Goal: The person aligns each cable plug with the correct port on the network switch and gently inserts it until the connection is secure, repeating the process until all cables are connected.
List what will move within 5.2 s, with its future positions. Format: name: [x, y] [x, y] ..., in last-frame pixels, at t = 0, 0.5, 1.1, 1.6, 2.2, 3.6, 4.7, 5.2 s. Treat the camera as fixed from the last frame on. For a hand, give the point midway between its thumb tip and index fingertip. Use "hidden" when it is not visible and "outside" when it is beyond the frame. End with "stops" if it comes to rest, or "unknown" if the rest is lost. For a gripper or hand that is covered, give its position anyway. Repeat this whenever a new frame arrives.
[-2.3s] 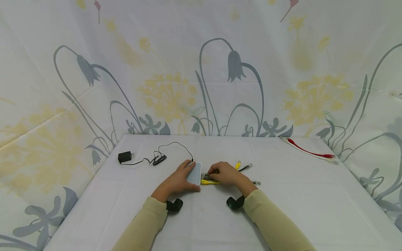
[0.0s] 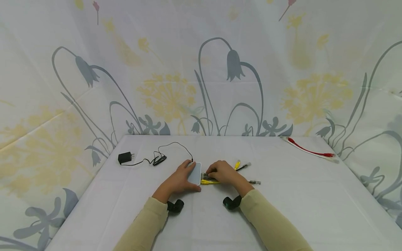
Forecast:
black ethernet cable: [240, 168] [240, 168] [229, 173] stops
right hand: [209, 173] [209, 174] [212, 171] [216, 167] [229, 163] [260, 152] [283, 149] [291, 150]

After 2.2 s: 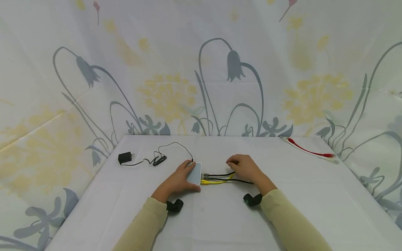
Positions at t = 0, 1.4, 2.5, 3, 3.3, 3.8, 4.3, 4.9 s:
white ethernet cable: [308, 153] [308, 153] [308, 153] [308, 153] [308, 153] [335, 152] [337, 153] [303, 144]
right hand: [229, 163] [260, 152] [283, 149] [291, 150] [294, 150] [296, 151] stops

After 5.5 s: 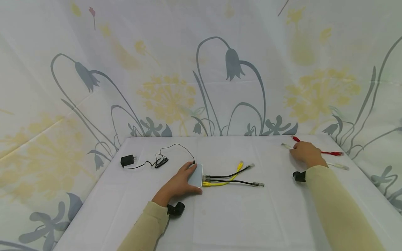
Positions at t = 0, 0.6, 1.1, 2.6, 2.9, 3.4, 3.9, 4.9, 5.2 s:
white ethernet cable: [329, 165] [324, 163] [323, 166] [302, 165] [297, 165] [292, 165] [285, 165] [263, 166] [260, 167]
right hand: [293, 150] [288, 151] [284, 150] [267, 152] [263, 153] [256, 154] [249, 157] [231, 164] [228, 165]

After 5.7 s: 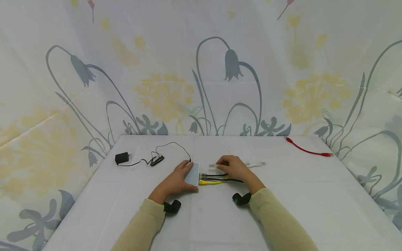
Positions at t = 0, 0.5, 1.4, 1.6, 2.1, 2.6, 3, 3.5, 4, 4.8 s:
white ethernet cable: [251, 166] [245, 166] [242, 166] [242, 167] [244, 168] [242, 168] [242, 168] [241, 169] [245, 172] [246, 171]
right hand: [218, 166] [213, 168] [209, 170] stops

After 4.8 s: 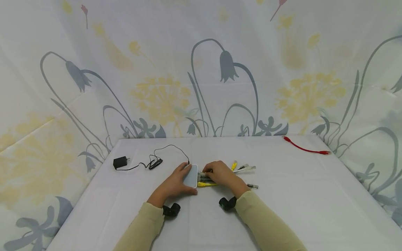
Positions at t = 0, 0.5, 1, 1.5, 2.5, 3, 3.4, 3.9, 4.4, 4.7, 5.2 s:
white ethernet cable: [238, 172] [226, 174] stops
red ethernet cable: [305, 150] [305, 150] [305, 150] [305, 150] [305, 150] [305, 150] [315, 150] [315, 150] [317, 150] [317, 152] [311, 152]
right hand: [206, 173] [214, 170] [225, 161] [244, 152] [276, 143] [288, 145] [291, 146] [291, 146] [291, 147] [290, 152] [282, 147]

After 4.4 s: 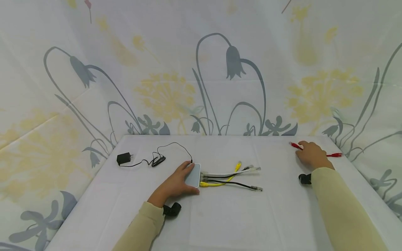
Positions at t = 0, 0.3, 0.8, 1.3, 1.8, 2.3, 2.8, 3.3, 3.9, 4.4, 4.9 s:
red ethernet cable: [329, 155] [329, 157] [321, 158] [281, 147] [267, 148] [257, 152] [247, 154] [240, 157] [232, 163] [226, 166] [221, 167]
right hand: [299, 149] [298, 153] [290, 148] [281, 147] [270, 149] [262, 152] [254, 154] [248, 157] [240, 161] [234, 163] [228, 164]

